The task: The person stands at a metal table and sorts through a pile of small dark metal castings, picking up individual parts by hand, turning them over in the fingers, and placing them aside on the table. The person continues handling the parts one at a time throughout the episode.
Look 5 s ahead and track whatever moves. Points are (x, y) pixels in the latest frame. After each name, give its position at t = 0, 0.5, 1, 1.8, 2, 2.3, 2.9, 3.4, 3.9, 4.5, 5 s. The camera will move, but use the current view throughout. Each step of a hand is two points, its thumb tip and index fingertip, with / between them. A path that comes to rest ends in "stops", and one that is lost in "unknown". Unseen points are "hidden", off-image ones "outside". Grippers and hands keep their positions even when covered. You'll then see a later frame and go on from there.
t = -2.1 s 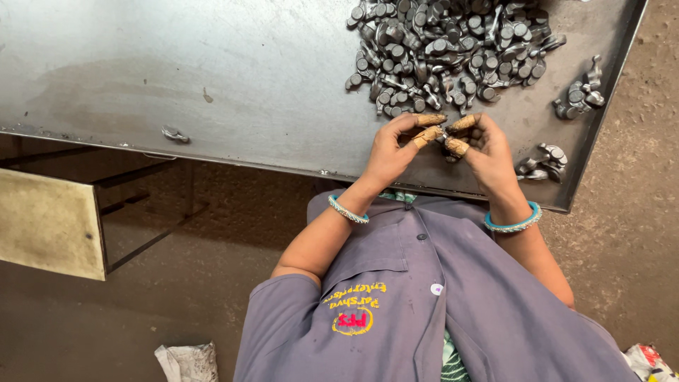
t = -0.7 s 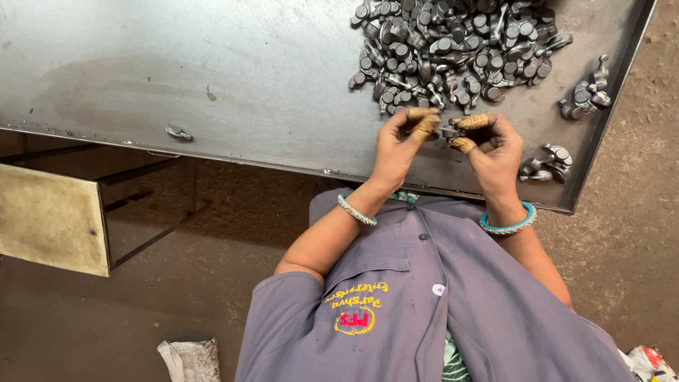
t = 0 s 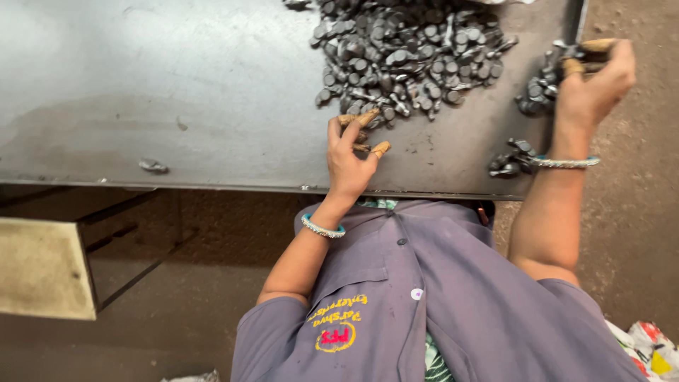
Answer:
small dark metal casting: hidden hidden (416, 132) (439, 132) (430, 139) (439, 127) hidden hidden hidden hidden hidden
small dark metal casting: hidden hidden (400, 136) (400, 136) (400, 136) (400, 136) (412, 132) (421, 148) hidden hidden hidden
small dark metal casting: hidden hidden hidden hidden hidden (378, 129) (377, 131) (385, 135) (402, 122) (439, 126) (446, 98)
left hand: (384, 146)/(372, 115) (384, 147)/(378, 103) (390, 151)/(384, 116) (390, 152)/(385, 124) (387, 150)/(382, 123) (382, 148)/(374, 119) (378, 144)/(373, 114) (389, 147)/(385, 119) (390, 142)/(377, 114) (379, 134)/(361, 106) (353, 124)/(326, 87)
right hand: (573, 56)/(590, 40) (412, 126)/(409, 95) (423, 152)/(421, 125) (452, 132)/(444, 120) (441, 142)/(431, 131) (442, 124)/(446, 108) (415, 140)/(425, 122) (432, 154)/(430, 139) (411, 123)/(425, 102) (453, 112)/(438, 106) (451, 99)/(455, 92)

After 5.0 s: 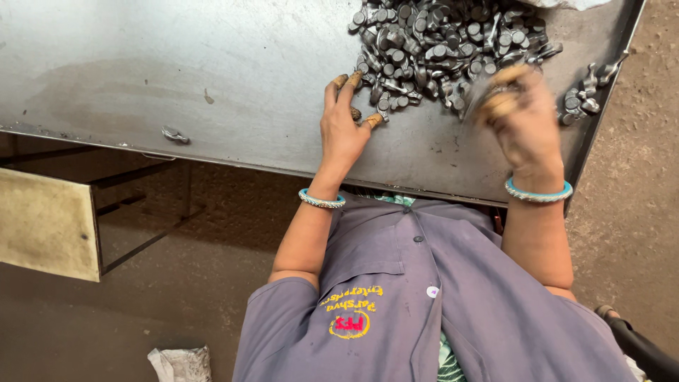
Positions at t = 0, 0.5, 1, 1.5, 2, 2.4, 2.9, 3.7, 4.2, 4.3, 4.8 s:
small dark metal casting: hidden (447, 125) (448, 133) (445, 140) (483, 85) hidden hidden hidden hidden hidden hidden
small dark metal casting: hidden hidden hidden hidden (451, 96) (454, 107) (465, 132) hidden hidden hidden hidden
small dark metal casting: hidden hidden hidden hidden hidden (435, 119) (435, 119) (435, 125) (471, 125) (466, 127) (460, 100)
left hand: (377, 117)/(354, 76) (383, 131)/(377, 104) (433, 153)/(424, 126) (427, 138)/(429, 132) (418, 132)/(413, 118) (411, 133)/(411, 115) (405, 130)/(405, 108) (405, 137)/(401, 111) (407, 138)/(404, 113) (406, 138)/(404, 113) (399, 142)/(399, 121)
right hand: (481, 102)/(486, 96) (447, 133)/(453, 117) (467, 135)/(472, 120) (452, 144)/(448, 133) (470, 102)/(486, 70) (454, 117)/(467, 99) (476, 136)/(468, 126) (433, 140)/(444, 126) (483, 127)/(473, 114) (479, 131)/(466, 119) (440, 119)/(457, 93)

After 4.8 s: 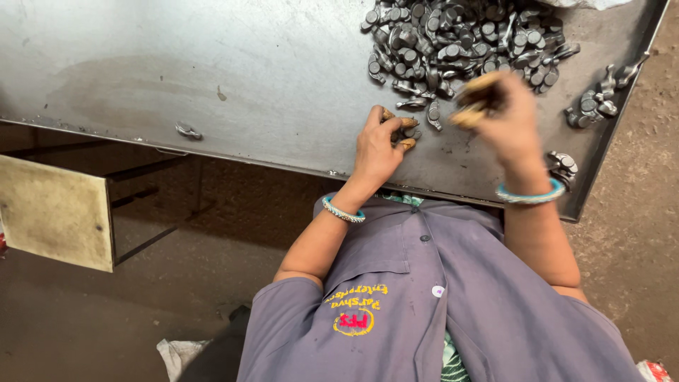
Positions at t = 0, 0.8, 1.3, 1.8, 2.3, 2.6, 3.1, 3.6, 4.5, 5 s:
small dark metal casting: (433, 114) (474, 136) (481, 106) hidden hidden hidden hidden hidden hidden hidden
small dark metal casting: (407, 134) (448, 134) (432, 129) (431, 128) (469, 135) (444, 157) hidden hidden hidden hidden
small dark metal casting: (412, 103) (412, 103) (412, 103) (412, 102) (420, 108) (424, 117) (422, 120) (445, 131) hidden hidden
left hand: (409, 142)/(409, 120) (441, 142)/(446, 123) (420, 133)/(411, 112) (408, 124)/(409, 101) (410, 129)/(410, 113) (416, 134)/(415, 123) (401, 123)/(400, 111) (430, 122)/(437, 104) (393, 103)/(381, 58) (404, 125)/(399, 78)
right hand: (451, 119)/(469, 93) (479, 129)/(478, 126) (500, 100)/(508, 85) (432, 141)/(446, 124) (478, 129)/(464, 125) (453, 160)/(447, 151) (429, 138)/(432, 107) (460, 129)/(453, 122) (440, 87)/(458, 55) (433, 114)/(432, 94)

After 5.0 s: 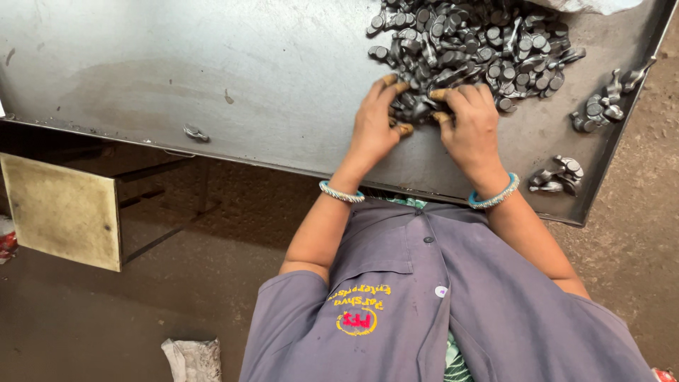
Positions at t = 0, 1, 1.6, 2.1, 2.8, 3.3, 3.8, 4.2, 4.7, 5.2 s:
small dark metal casting: (437, 106) (513, 72) hidden hidden hidden hidden hidden hidden hidden hidden
small dark metal casting: hidden hidden (447, 132) (452, 141) (473, 140) hidden hidden hidden hidden hidden
small dark metal casting: hidden hidden hidden hidden hidden (449, 115) (467, 140) (448, 159) hidden hidden
small dark metal casting: hidden hidden hidden hidden hidden hidden hidden hidden (435, 126) (460, 138)
left hand: (409, 128)/(404, 82) (408, 141)/(403, 98) (410, 135)/(405, 104) (436, 149)/(443, 130) (428, 146)/(421, 127) (415, 147)/(397, 99) (421, 144)/(405, 96) (414, 143)/(400, 99) (404, 121)/(394, 99) (435, 134)/(440, 111)
right hand: (438, 117)/(437, 97) (489, 116)/(495, 97) (452, 142)/(459, 135) (475, 136)/(478, 135) (470, 129)/(480, 114) (446, 133)/(448, 104) (476, 142)/(481, 122) (458, 155)/(454, 136) (419, 139)/(445, 113) (474, 142)/(480, 128)

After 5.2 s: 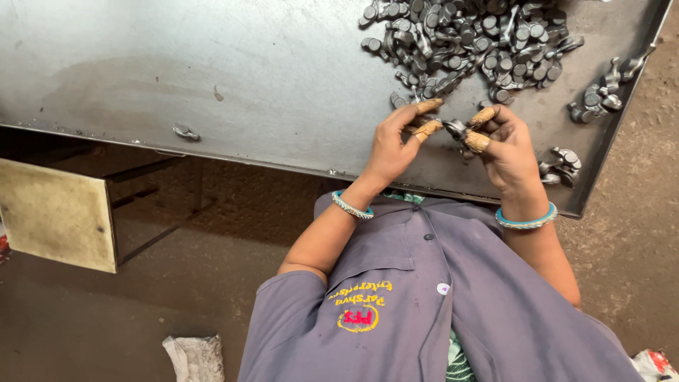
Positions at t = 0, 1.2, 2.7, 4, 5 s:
small dark metal casting: hidden hidden (430, 123) (445, 130) hidden
left hand: (431, 127)/(435, 104) (411, 122)/(405, 100) (415, 132)/(409, 108) (428, 137)/(430, 123) (398, 125)/(396, 97)
right hand: (471, 135)/(476, 119) (444, 95)/(459, 69) (474, 106)/(488, 87) (465, 131)/(457, 117) (437, 133)/(434, 110)

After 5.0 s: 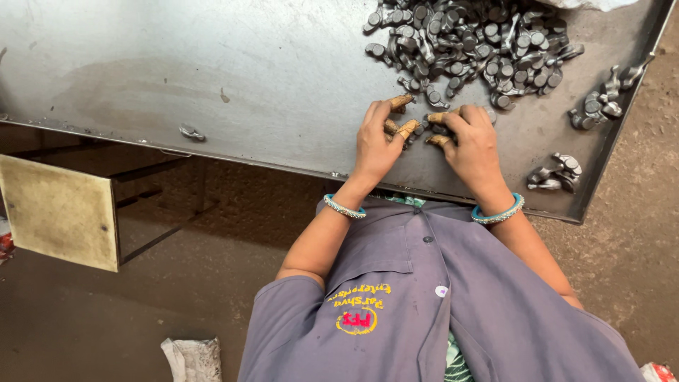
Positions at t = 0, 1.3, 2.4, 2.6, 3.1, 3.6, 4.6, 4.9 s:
small dark metal casting: hidden hidden (430, 97) (448, 102) (457, 132) (443, 141) hidden hidden
left hand: (401, 130)/(399, 102) (406, 123)/(410, 105) (390, 77)/(413, 28) (395, 89)/(413, 44) (415, 135)/(424, 108) (431, 135)/(429, 132) (405, 128)/(402, 99) (404, 126)/(401, 101)
right hand: (439, 138)/(436, 115) (440, 134)/(449, 115) (423, 107)/(440, 84) (433, 114)/(454, 93) (467, 140)/(481, 114) (455, 143)/(456, 131) (459, 108)/(458, 93) (436, 135)/(438, 114)

